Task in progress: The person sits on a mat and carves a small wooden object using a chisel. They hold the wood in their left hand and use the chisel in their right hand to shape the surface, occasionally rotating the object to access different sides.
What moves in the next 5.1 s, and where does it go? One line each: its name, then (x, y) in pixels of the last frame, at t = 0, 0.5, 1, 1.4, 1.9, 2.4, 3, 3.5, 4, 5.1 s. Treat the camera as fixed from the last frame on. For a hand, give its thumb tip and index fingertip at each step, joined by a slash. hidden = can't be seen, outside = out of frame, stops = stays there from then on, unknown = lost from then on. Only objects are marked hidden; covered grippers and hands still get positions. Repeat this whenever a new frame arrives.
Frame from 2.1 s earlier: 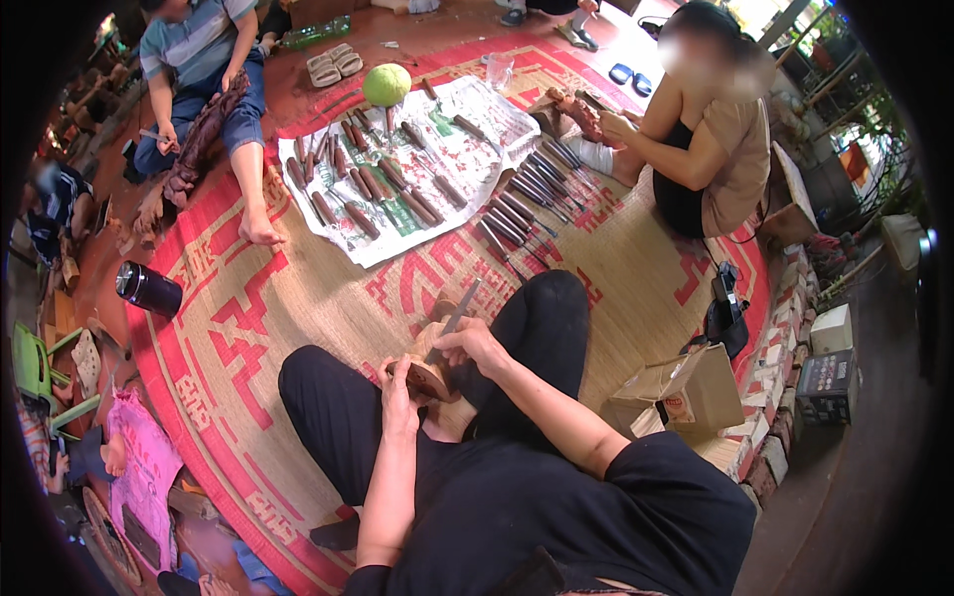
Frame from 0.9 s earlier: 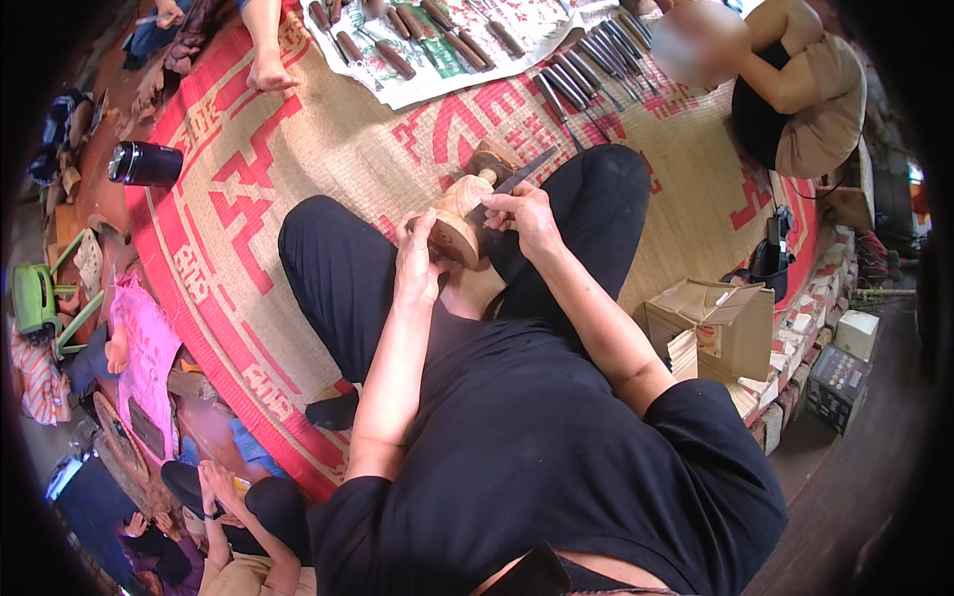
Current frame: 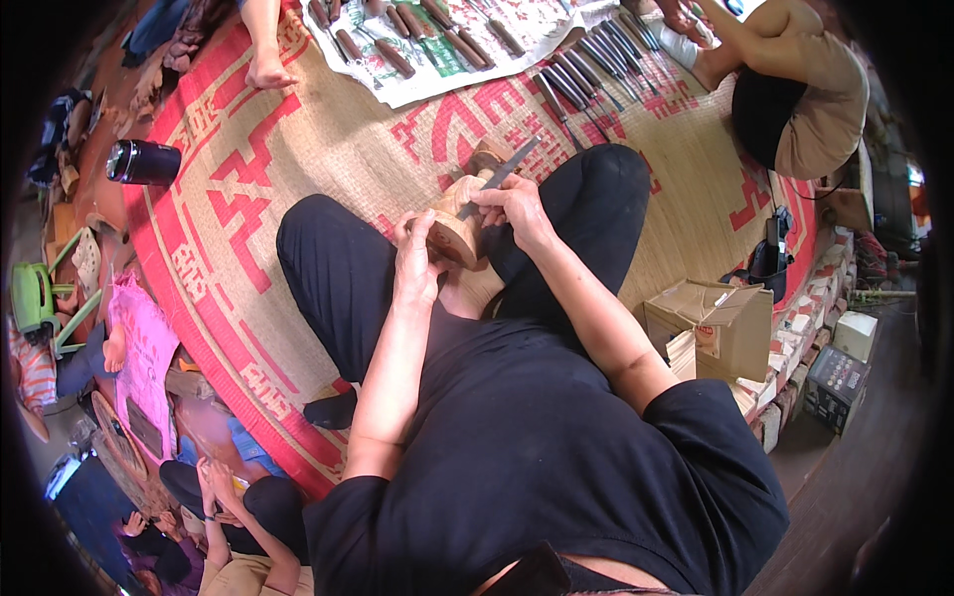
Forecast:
small carved wooden figurine: (467, 204) (466, 204) (468, 202) (464, 200) (458, 196) (456, 192) (452, 194) (446, 185) (447, 188) (441, 183)
left hand: (426, 214)/(416, 212) (426, 214)/(416, 211) (424, 213)/(415, 211) (413, 212)/(431, 212) (406, 213)/(436, 211) (404, 213)/(436, 210) (403, 216)/(433, 211) (418, 210)/(411, 207) (425, 206)/(409, 209) (427, 205)/(418, 204)

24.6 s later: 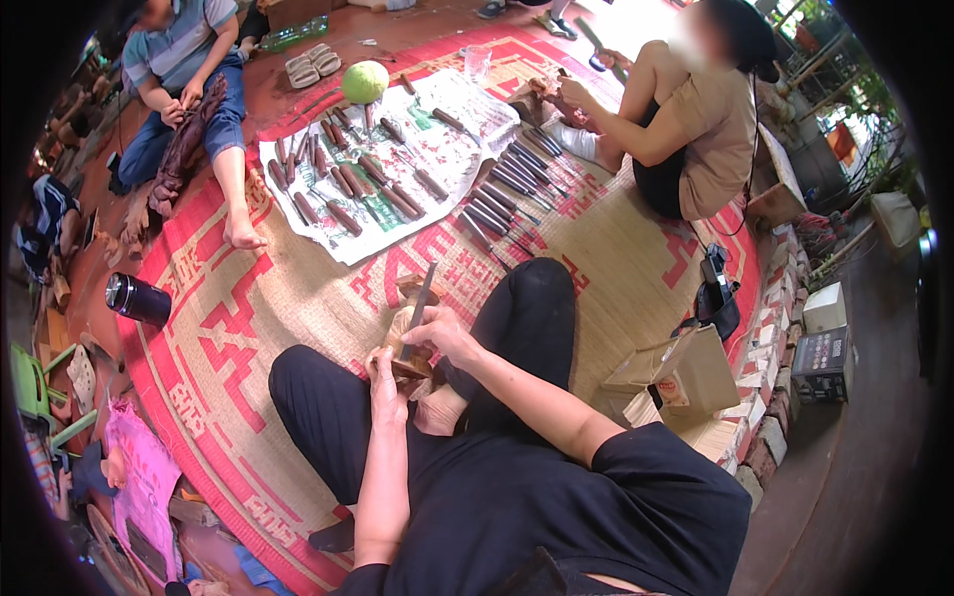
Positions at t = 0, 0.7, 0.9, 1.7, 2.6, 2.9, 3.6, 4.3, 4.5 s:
flat dark metal chisel: (419, 308) (419, 309) (424, 303) (432, 304) (440, 290) (425, 299) (434, 291) (444, 294) (445, 291)
right hand: (408, 336)/(408, 330) (408, 336)/(406, 328) (412, 330)/(412, 325) (417, 328)/(424, 326) (421, 310)/(424, 306) (415, 321)/(417, 316) (421, 315)/(419, 303) (426, 317)/(426, 305) (428, 315)/(428, 303)

